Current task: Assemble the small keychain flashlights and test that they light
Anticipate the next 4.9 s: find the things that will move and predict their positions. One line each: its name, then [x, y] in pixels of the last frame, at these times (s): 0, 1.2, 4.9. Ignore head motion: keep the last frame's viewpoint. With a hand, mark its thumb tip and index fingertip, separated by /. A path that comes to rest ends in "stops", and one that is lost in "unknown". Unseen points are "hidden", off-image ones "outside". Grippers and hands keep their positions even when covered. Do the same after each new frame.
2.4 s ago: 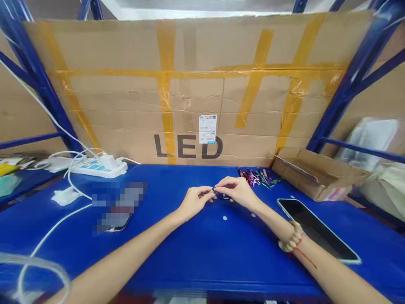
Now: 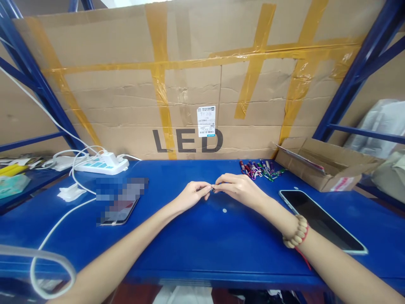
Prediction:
left hand: [213, 186]/[211, 199] [215, 192]/[220, 182] [211, 180]/[214, 182]

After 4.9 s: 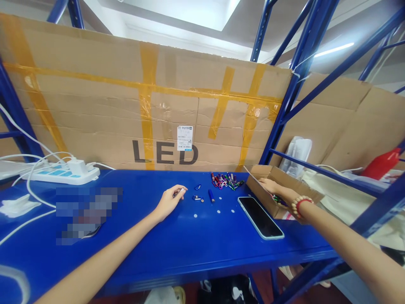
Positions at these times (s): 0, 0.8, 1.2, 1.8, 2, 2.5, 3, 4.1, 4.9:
small flashlight battery holder: [181, 192] [181, 191] [180, 190] [176, 186] [176, 186] [176, 187] [175, 186] [176, 186] [181, 187]
open cardboard box: [278, 193] [278, 193] [278, 193] [280, 193] [279, 193] [278, 190] [271, 183] [270, 179] [265, 179]

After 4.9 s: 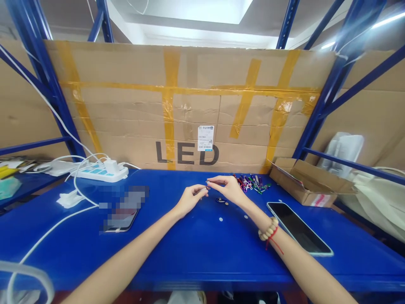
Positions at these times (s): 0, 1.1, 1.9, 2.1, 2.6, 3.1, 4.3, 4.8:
small flashlight battery holder: [205, 188] [208, 196] [208, 193] [207, 191] [209, 196] [210, 199] [209, 196] [208, 193]
left hand: [208, 189]/[209, 190] [208, 197]/[212, 198] [212, 193]/[214, 192] [210, 191]/[211, 191] [210, 197]/[211, 203] [210, 199]/[212, 205] [210, 198]/[212, 198] [208, 195]/[213, 192]
right hand: [208, 184]/[205, 181] [211, 195]/[215, 204] [212, 193]/[215, 201] [211, 192]/[214, 193] [213, 195]/[210, 197] [216, 195]/[212, 199] [212, 197]/[215, 204] [210, 189]/[215, 205]

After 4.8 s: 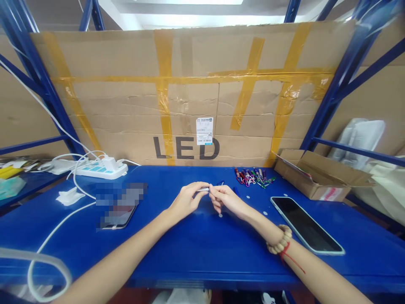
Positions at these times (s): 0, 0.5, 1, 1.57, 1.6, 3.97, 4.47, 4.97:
small flashlight battery holder: [206, 189] [208, 188] [210, 201] [214, 202] [214, 202] [202, 184] stops
left hand: [206, 191]/[211, 188] [210, 188]/[210, 193] [216, 200]/[209, 204] [223, 201]/[213, 205] [223, 201]/[213, 204] [207, 183]/[206, 183] stops
right hand: [207, 185]/[214, 201] [215, 187]/[209, 187] [217, 201]/[218, 202] [218, 198]/[221, 209] [218, 197]/[221, 209] unknown

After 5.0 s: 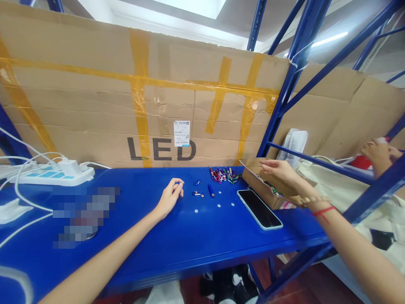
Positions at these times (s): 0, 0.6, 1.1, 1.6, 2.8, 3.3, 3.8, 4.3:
small flashlight battery holder: [179, 184] [179, 184] [180, 186] [182, 184] [187, 194] [188, 194] [184, 188] [187, 196]
open cardboard box: [271, 184] [269, 176] [260, 174] stops
left hand: [183, 184]/[184, 184] [183, 183]/[184, 184] [186, 185]/[184, 185] [183, 183]/[186, 185] [188, 194]/[190, 200] [188, 195]/[191, 198] [186, 187]/[187, 190] [189, 197]/[187, 201]
right hand: [260, 166]/[260, 165] [266, 192]/[263, 193] [253, 185]/[251, 185] [183, 180]/[184, 177] [191, 193]/[195, 200] [190, 193]/[196, 202] [188, 189]/[188, 187] [192, 192]/[191, 196]

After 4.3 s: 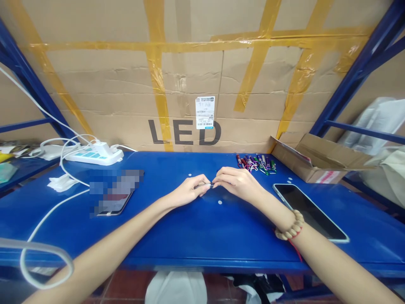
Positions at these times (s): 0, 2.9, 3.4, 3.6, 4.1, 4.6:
small flashlight battery holder: [209, 184] [198, 172] stops
left hand: [211, 185]/[209, 190] [205, 172]/[205, 174] [204, 172]/[204, 173] stops
right hand: [215, 180]/[214, 184] [326, 175]/[319, 171] unknown

